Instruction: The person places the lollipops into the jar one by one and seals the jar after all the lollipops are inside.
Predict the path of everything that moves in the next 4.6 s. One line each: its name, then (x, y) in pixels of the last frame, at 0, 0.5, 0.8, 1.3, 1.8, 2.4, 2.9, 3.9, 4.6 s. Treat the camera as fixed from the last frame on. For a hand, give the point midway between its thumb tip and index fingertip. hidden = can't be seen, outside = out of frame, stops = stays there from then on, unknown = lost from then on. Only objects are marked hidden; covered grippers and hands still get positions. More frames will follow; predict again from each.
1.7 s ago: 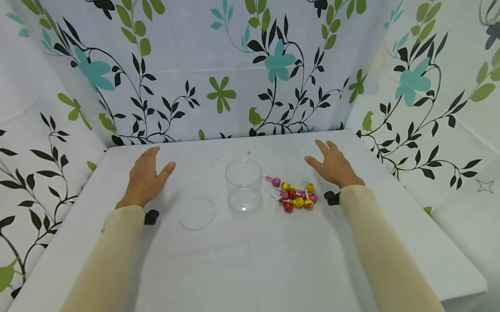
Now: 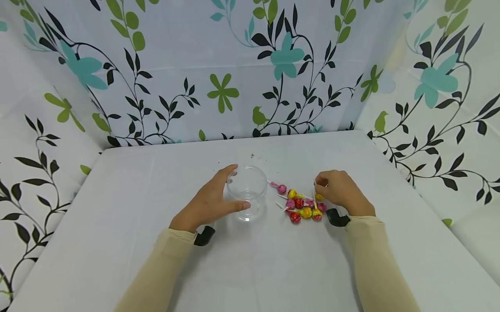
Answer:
yellow lollipop: (320, 197) (318, 186) (311, 176) (300, 170) (289, 168) (280, 169) (277, 171) (262, 189) (261, 210)
left hand: (240, 184) (244, 183) (245, 184) (248, 187) stops
right hand: (311, 187) (316, 178) (312, 168) (303, 162) (294, 160) (287, 161) (284, 163) (264, 181) (263, 181)

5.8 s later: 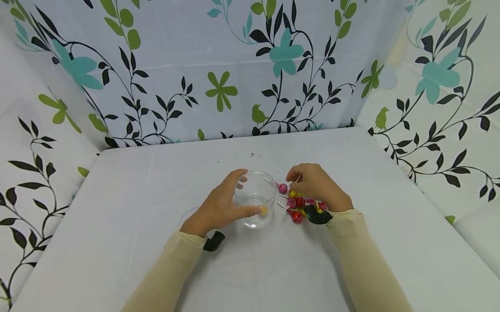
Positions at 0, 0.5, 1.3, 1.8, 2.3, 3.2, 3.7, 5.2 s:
yellow lollipop: (293, 193) (292, 193) (292, 184) (293, 175) (292, 166) (281, 166) (272, 173) hidden
right hand: (285, 184) (286, 193) (287, 187) (288, 177) (286, 167) (275, 167) (266, 175) (259, 181)

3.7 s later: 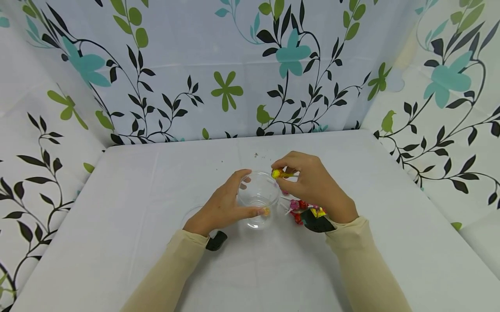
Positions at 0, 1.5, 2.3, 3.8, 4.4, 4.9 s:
pink lollipop: (286, 189) (286, 189) (286, 189) (287, 186) (289, 178) (288, 171)
right hand: (270, 175) (263, 182) (289, 168) (279, 190) (280, 181) (280, 175)

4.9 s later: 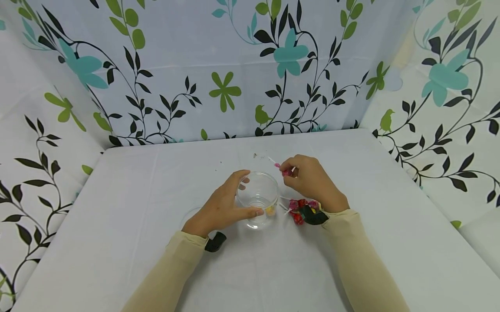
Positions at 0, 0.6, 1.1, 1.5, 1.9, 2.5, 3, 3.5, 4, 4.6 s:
pink lollipop: (286, 172) (282, 170) (280, 171) (276, 174) (273, 177) (259, 207) stops
right hand: (279, 175) (274, 172) (270, 172) (266, 176) (263, 179) (261, 183) (270, 177) (296, 172) (306, 185) (306, 194)

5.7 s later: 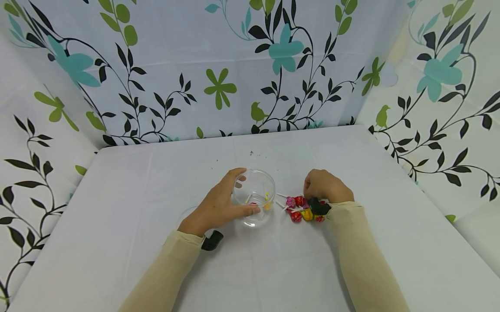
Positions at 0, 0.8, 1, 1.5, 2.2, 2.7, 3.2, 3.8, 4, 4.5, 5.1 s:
pink lollipop: (307, 203) (309, 197) (306, 194) (302, 193) (295, 178) (291, 172) (288, 168) (285, 167) (282, 168) (275, 172) (266, 180)
right hand: (303, 196) (300, 183) (299, 181) (299, 190) (294, 177) (290, 170) (288, 167) (286, 166) (284, 167) (276, 169) (266, 176)

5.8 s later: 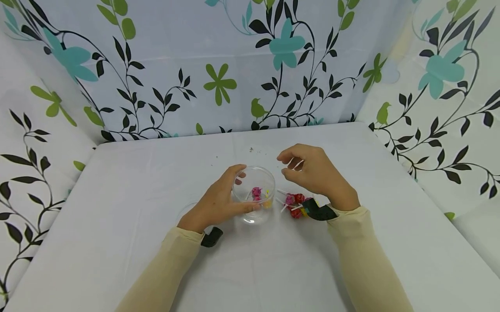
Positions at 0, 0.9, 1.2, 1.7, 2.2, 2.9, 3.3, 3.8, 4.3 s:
red lollipop: (299, 198) (299, 198) (299, 198) (297, 189) (294, 179) (294, 174) (294, 172) (293, 170) (288, 169)
right hand: (277, 166) (290, 192) (291, 196) (293, 193) (289, 183) (287, 177) (286, 175) (285, 173) (281, 171)

